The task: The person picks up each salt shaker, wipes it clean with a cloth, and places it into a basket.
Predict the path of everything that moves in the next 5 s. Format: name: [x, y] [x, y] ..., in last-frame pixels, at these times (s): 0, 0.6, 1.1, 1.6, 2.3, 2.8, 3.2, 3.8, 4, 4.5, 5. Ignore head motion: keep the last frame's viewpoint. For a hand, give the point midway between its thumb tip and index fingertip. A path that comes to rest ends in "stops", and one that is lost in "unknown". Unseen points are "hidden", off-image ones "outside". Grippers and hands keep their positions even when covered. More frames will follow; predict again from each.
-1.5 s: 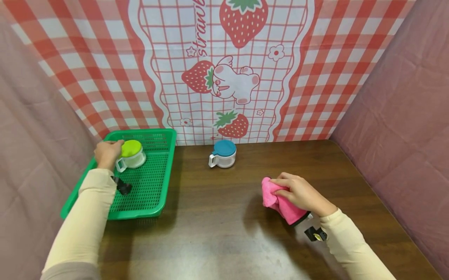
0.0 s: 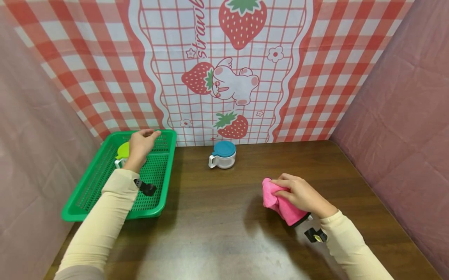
left hand: [162, 130] [179, 132] [189, 135] [196, 138] [203, 143] [210, 147] [214, 151] [215, 154] [215, 154] [217, 156] [219, 159]

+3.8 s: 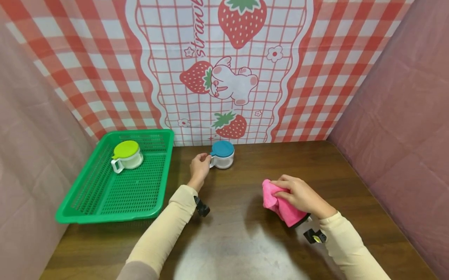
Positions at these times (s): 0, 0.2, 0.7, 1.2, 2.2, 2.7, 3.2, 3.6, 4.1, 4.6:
left hand: [213, 154] [214, 154] [215, 156] [217, 159] [218, 159] [218, 159] [219, 160] [218, 161] stops

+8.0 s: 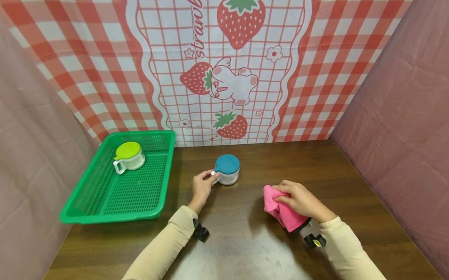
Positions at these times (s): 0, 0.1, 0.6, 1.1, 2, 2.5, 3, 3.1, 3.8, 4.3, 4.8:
blue-lidded salt shaker: [227, 170] [227, 169] [227, 169] [227, 170] [228, 167] [228, 166] [229, 166] [229, 166] [232, 165] [234, 166] [236, 165]
pink cloth: [283, 208] [283, 208] [282, 208] [283, 208] [279, 207] [275, 200] [270, 194] [268, 193] [263, 188] [256, 186] [253, 186]
left hand: [221, 171] [222, 171] [222, 172] [222, 171] [222, 167] [222, 166] [223, 166] [223, 166] [226, 166] [229, 166] [231, 167]
right hand: [275, 193] [276, 193] [275, 193] [276, 193] [274, 191] [273, 183] [270, 179] [269, 179] [265, 174] [258, 173] [256, 174]

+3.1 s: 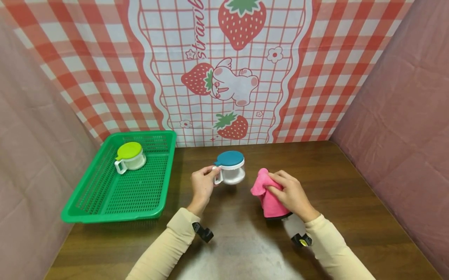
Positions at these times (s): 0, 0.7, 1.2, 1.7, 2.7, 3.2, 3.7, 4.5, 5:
pink cloth: [269, 194] [263, 188] [257, 186] [253, 186] [241, 190] [240, 194] [244, 196] [240, 194] [244, 195]
right hand: [269, 180] [266, 174] [259, 173] [256, 174] [240, 183] [240, 188] [244, 186] [239, 185] [244, 187]

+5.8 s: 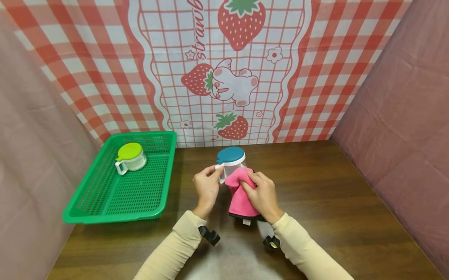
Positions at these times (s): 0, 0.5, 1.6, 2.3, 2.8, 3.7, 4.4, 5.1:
blue-lidded salt shaker: [231, 162] [233, 161] [234, 170] [237, 174] stops
pink cloth: [241, 194] [242, 191] [254, 188] [260, 192] stops
left hand: [226, 165] [228, 167] [228, 172] stops
right hand: [246, 176] [248, 171] [258, 170] [261, 174] stops

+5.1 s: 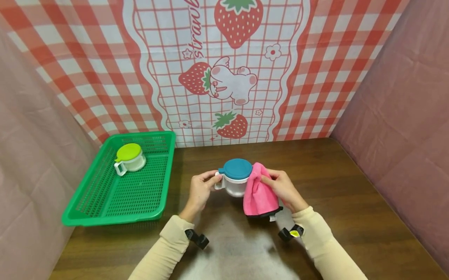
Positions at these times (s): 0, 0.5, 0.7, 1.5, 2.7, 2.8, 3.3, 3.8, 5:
blue-lidded salt shaker: [236, 176] [234, 174] [234, 174] [238, 179] [243, 191] [243, 191] [246, 197] [246, 195] [241, 190]
pink cloth: [260, 191] [255, 193] [253, 195] [262, 194] [269, 194] [269, 194] [270, 194] [273, 196] [269, 195]
left hand: [226, 173] [225, 172] [225, 172] [227, 176] [229, 182] [229, 183] [233, 185] [233, 183] [228, 181]

